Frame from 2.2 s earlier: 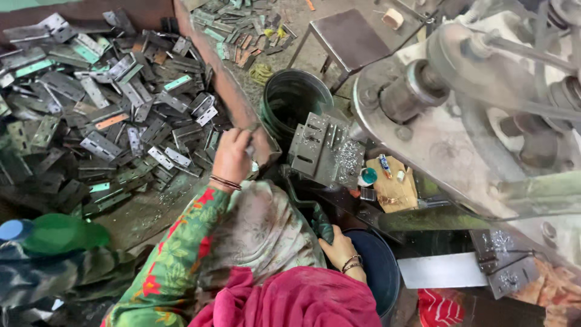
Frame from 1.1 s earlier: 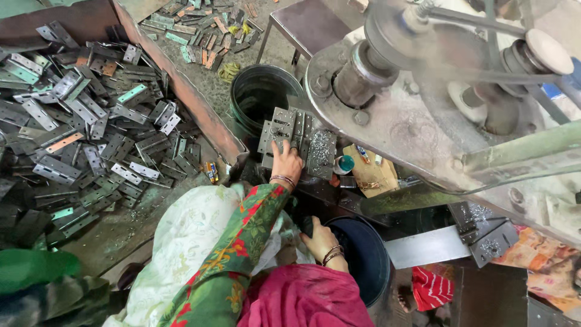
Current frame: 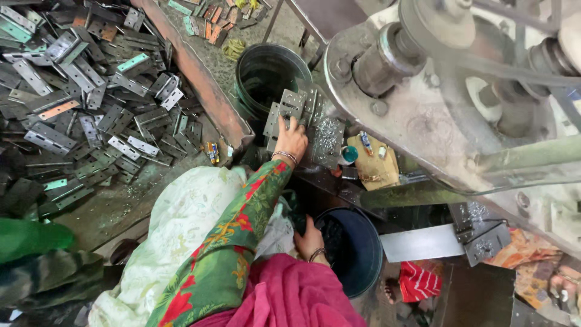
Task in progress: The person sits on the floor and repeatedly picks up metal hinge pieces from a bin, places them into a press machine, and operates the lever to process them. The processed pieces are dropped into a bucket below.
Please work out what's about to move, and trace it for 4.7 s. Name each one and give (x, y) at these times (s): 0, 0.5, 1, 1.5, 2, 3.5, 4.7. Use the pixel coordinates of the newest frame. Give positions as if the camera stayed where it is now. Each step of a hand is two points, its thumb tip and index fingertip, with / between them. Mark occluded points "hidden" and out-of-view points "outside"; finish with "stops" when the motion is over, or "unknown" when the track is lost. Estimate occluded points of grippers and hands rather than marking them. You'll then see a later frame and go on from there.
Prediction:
grey metal hinge: (300, 124) (299, 122) (307, 106) (303, 117) hidden hidden hidden
left hand: (303, 142)/(301, 139) (302, 141)/(299, 138) (306, 126)/(304, 123) (302, 136)/(300, 134) (297, 183)/(295, 174) (301, 155)/(300, 149) (304, 139)/(302, 132)

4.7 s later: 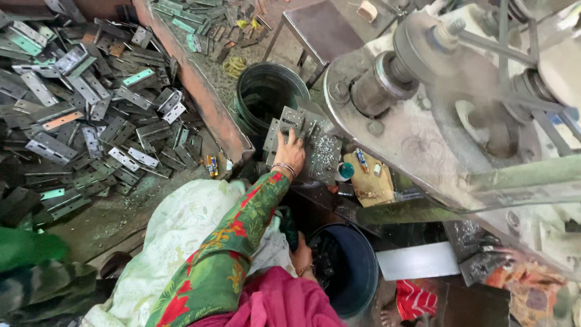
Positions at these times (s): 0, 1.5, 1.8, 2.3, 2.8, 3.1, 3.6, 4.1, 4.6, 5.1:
dark press lever handle: (290, 234) (306, 229) (308, 229) (306, 231) (306, 234) (307, 233) (306, 231) (295, 236) stops
dark metal hinge: hidden (155, 140) (132, 121) (278, 152) (304, 165) (306, 172) (301, 156) (302, 150) (303, 141) (304, 133)
left hand: (303, 155)/(301, 148) (165, 149)/(146, 132) (147, 126)/(125, 111) (285, 163)/(279, 141) (305, 186)/(307, 175) (302, 197)/(301, 189) (305, 173)/(299, 165) (302, 166)/(298, 164) (302, 162)/(299, 159) (300, 154)/(298, 149)
right hand: (288, 242)/(302, 224) (305, 243)/(315, 228) (306, 243)/(316, 227) (303, 244)/(316, 225) (303, 244)/(316, 228) (302, 244)/(315, 228) (301, 241)/(315, 222) (287, 246)/(301, 226) stops

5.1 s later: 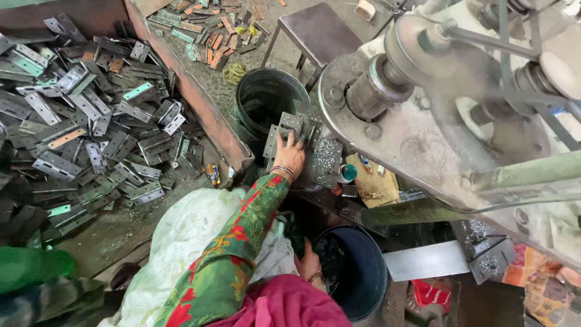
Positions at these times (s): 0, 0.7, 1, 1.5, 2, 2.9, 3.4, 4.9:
dark press lever handle: (297, 241) (313, 236) (312, 238) hidden hidden (311, 239) (303, 239) (317, 233)
grey steel hinge: hidden (302, 178) (304, 174) (325, 182) (303, 169) (305, 147) (301, 151) hidden
left hand: (299, 157)/(298, 151) (300, 194)/(297, 189) (300, 195)/(298, 188) (314, 185)/(313, 180) (304, 185)/(297, 177) (309, 167)/(303, 160) (303, 171)/(301, 167) (168, 200)/(163, 184)
right hand: (294, 249)/(305, 232) (307, 243)/(318, 230) (307, 248)/(320, 231) (337, 189)/(341, 183) (306, 206)/(309, 190) (304, 248)/(315, 230) (302, 246)/(314, 228) (313, 248)/(323, 231)

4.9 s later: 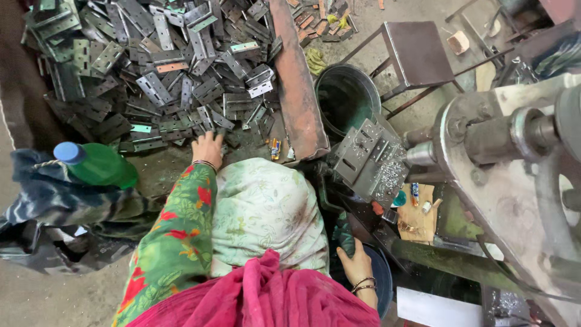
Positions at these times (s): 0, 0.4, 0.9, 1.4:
dark metal hinge: (211, 133) (234, 120) (360, 154) (361, 164)
left hand: (218, 149)/(220, 133) (233, 132)/(236, 115) (361, 167)/(364, 148) (359, 184)/(353, 176)

